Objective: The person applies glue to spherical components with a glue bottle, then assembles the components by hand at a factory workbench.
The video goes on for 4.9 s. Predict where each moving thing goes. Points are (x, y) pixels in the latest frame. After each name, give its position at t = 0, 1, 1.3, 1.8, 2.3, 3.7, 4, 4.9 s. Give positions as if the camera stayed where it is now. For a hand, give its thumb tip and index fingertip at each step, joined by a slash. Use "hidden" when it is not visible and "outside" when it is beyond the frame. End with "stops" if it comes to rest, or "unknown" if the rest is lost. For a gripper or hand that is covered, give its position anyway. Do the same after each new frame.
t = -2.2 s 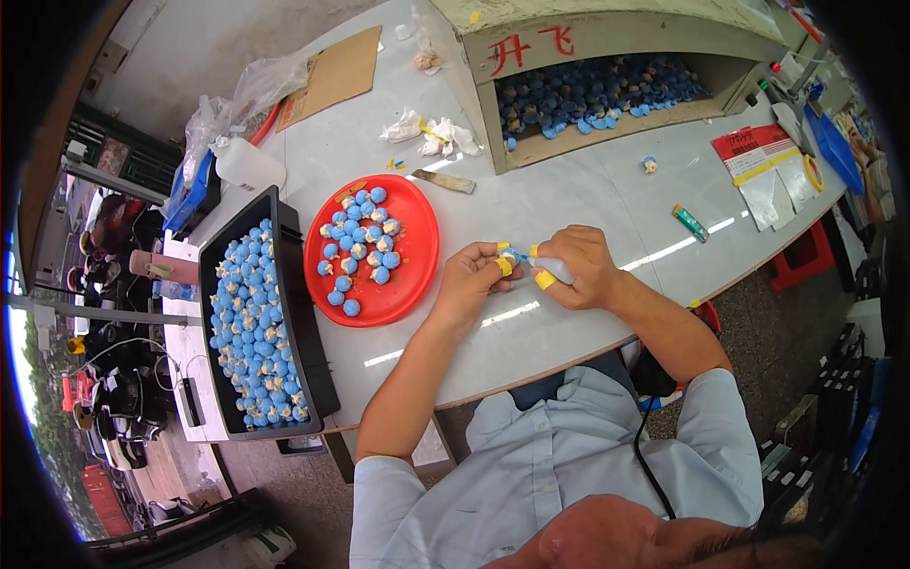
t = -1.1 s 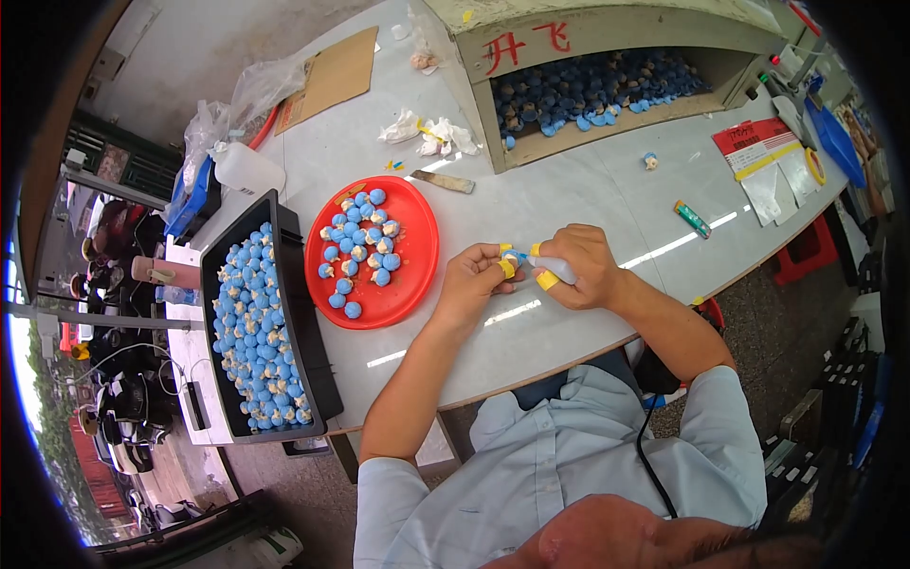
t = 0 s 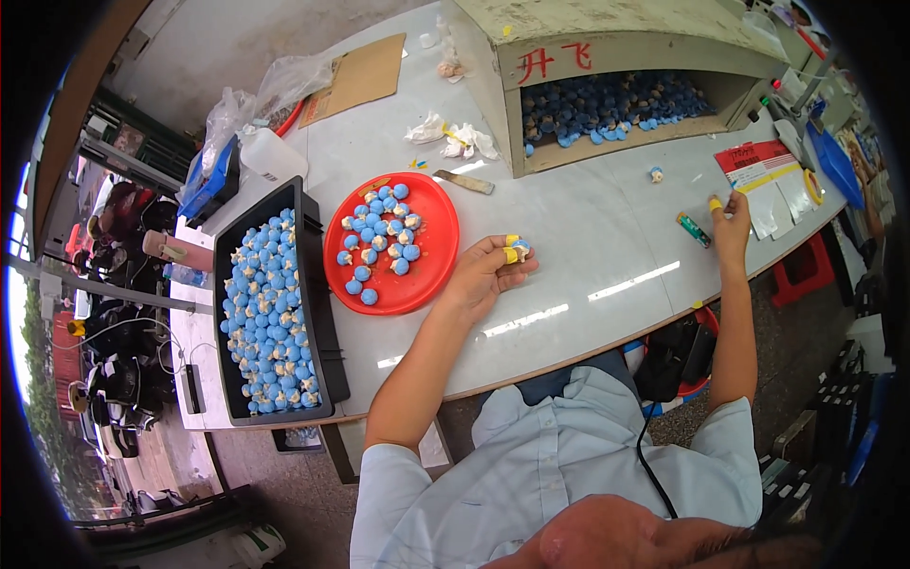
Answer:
blue and cream toy head: (522, 249) (516, 245) (516, 244) (515, 243) (503, 231) (513, 233) stops
small blue half-shell cap: hidden hidden hidden hidden (512, 217) (517, 229) stops
right hand: (710, 197)/(721, 191) (575, 149)/(565, 136) (577, 152)/(565, 135) (581, 148)/(571, 133) (521, 220)/(510, 201) (532, 232)/(524, 216) (531, 234)/(525, 219) (525, 230)/(523, 228)

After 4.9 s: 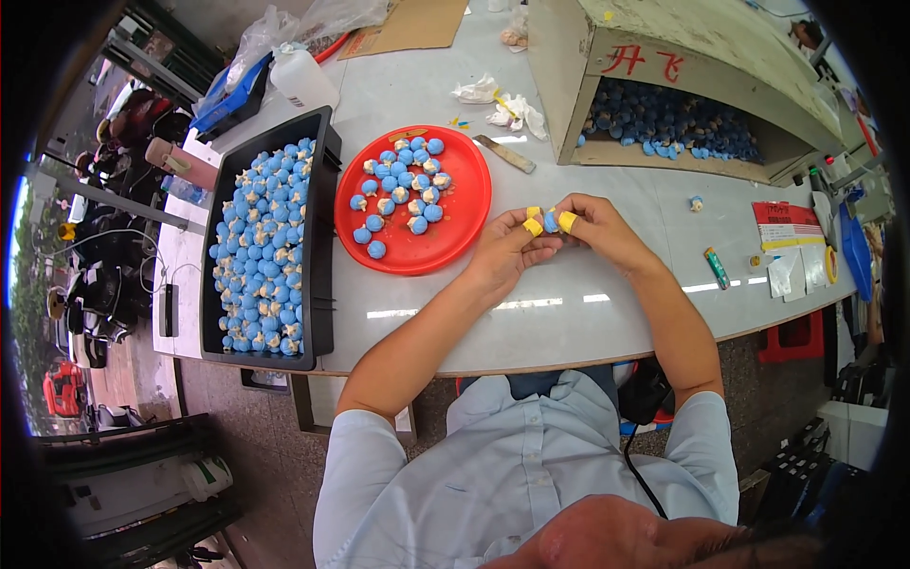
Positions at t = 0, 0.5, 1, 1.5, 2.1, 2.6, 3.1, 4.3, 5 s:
blue and cream toy head: (547, 223) (545, 234) (551, 237) (549, 237) (545, 221) (548, 227) (547, 228) (538, 217) (471, 174)
small blue half-shell cap: (552, 223) (547, 234) (554, 237) (552, 237) (547, 218) (550, 224) (548, 225) (540, 214) (472, 174)
left hand: (537, 217)/(545, 216) (536, 220)/(540, 232) (542, 224)/(543, 233) (544, 223)/(544, 233) (533, 214)/(535, 216) (541, 224)/(541, 218) (537, 229)/(537, 222) (535, 218)/(536, 219) (478, 195)/(503, 187)
right hand: (560, 220)/(557, 217) (544, 217)/(552, 237) (548, 218)/(559, 234) (549, 219)/(560, 232) (555, 221)/(552, 216) (559, 226)/(554, 218) (556, 228)/(553, 224) (552, 220)/(546, 211) (584, 149)/(583, 131)

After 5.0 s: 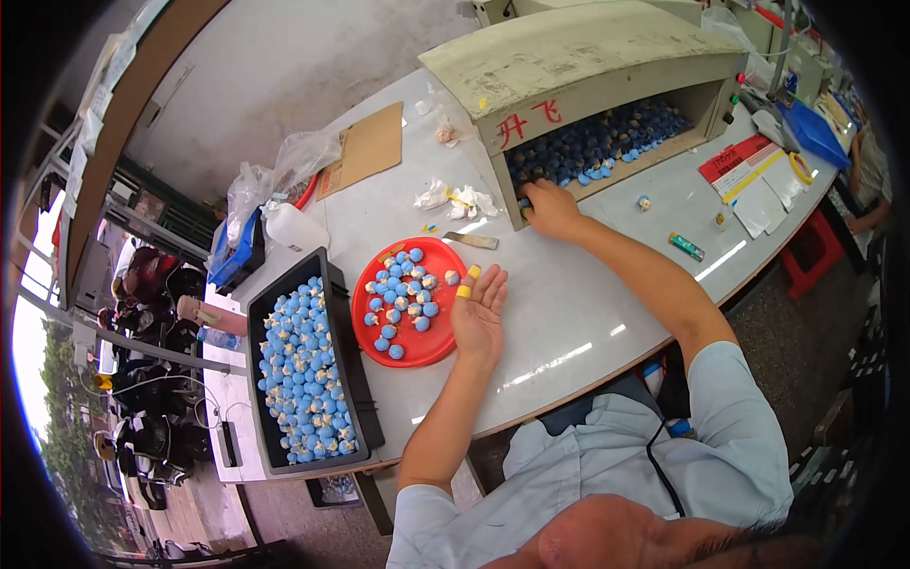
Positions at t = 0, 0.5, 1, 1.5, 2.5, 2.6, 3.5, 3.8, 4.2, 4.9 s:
translucent glue bottle with blue nozzle: (725, 213) (725, 213) (728, 217) (568, 252) (566, 291) (566, 291) (566, 296) (566, 295) (577, 277) (728, 203)
left hand: (460, 281)/(478, 267) (520, 284)/(530, 280) (523, 295)/(519, 284) (527, 295)/(523, 285) (539, 305)/(540, 294) (538, 304)/(539, 293) (534, 304)/(533, 293) (534, 303)/(533, 294) (529, 300)/(529, 291) (522, 294)/(527, 288)
right hand: (535, 204)/(528, 190) (538, 300)/(532, 278) (724, 219)/(743, 212) (567, 261)/(563, 241) (563, 296)/(562, 283) (563, 297)/(562, 284) (559, 303)/(561, 289) (559, 303)/(562, 288) (571, 283)/(571, 266) (717, 202)/(725, 195)

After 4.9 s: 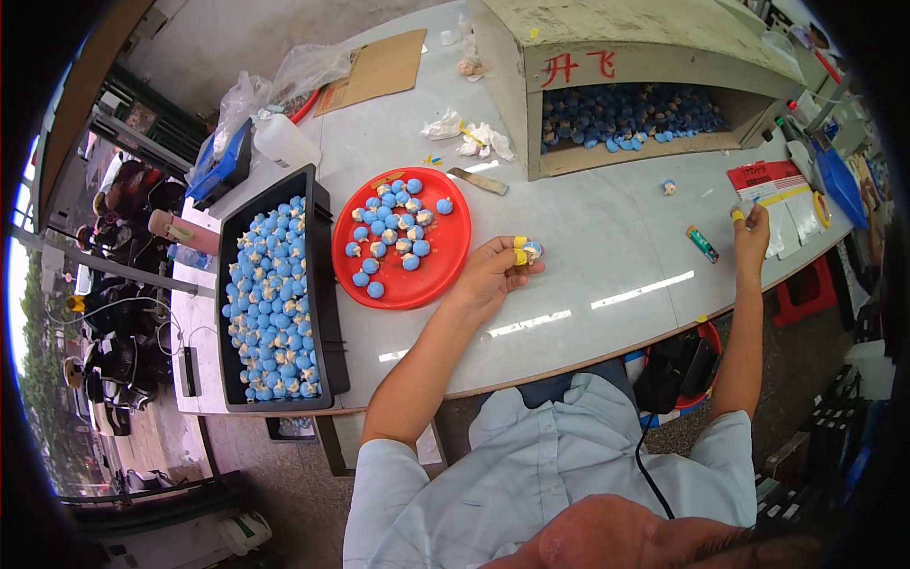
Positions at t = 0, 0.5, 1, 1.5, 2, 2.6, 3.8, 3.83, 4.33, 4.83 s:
translucent glue bottle with blue nozzle: (748, 213) (745, 236) (744, 218) stops
right hand: (736, 208)/(745, 204) (737, 219)/(751, 210) (619, 155)/(611, 140) (550, 244)/(542, 238) (541, 244)/(536, 239) (547, 236)/(541, 223) (542, 241)/(541, 235) (541, 240)/(541, 236) (537, 232)/(545, 250) (539, 234)/(549, 244)

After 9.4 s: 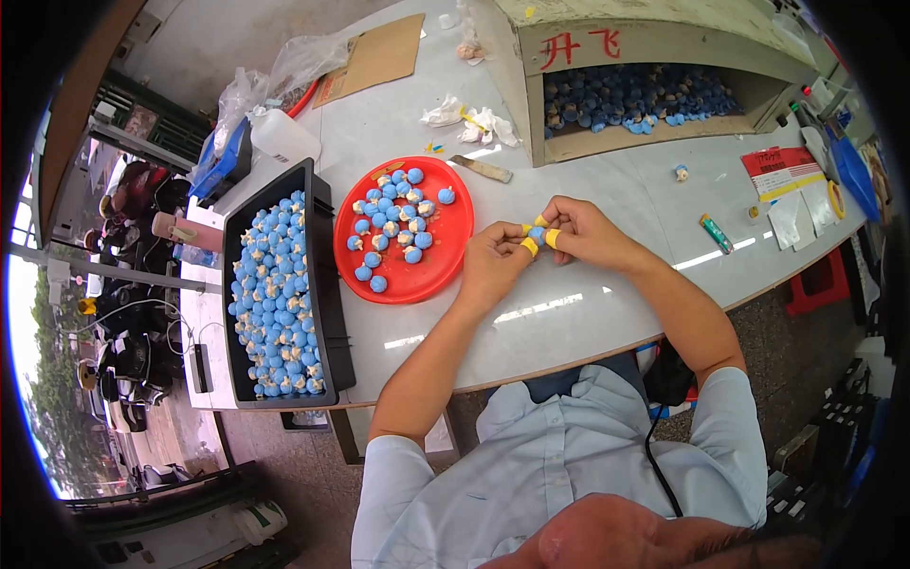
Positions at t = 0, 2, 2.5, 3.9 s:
left hand: (532, 242)/(529, 232) (515, 224)/(527, 223) (532, 237)/(531, 223) (533, 240)/(530, 230)
right hand: (550, 235)/(545, 229) (561, 213)/(560, 208) (549, 228)/(547, 221) (551, 234)/(548, 230)

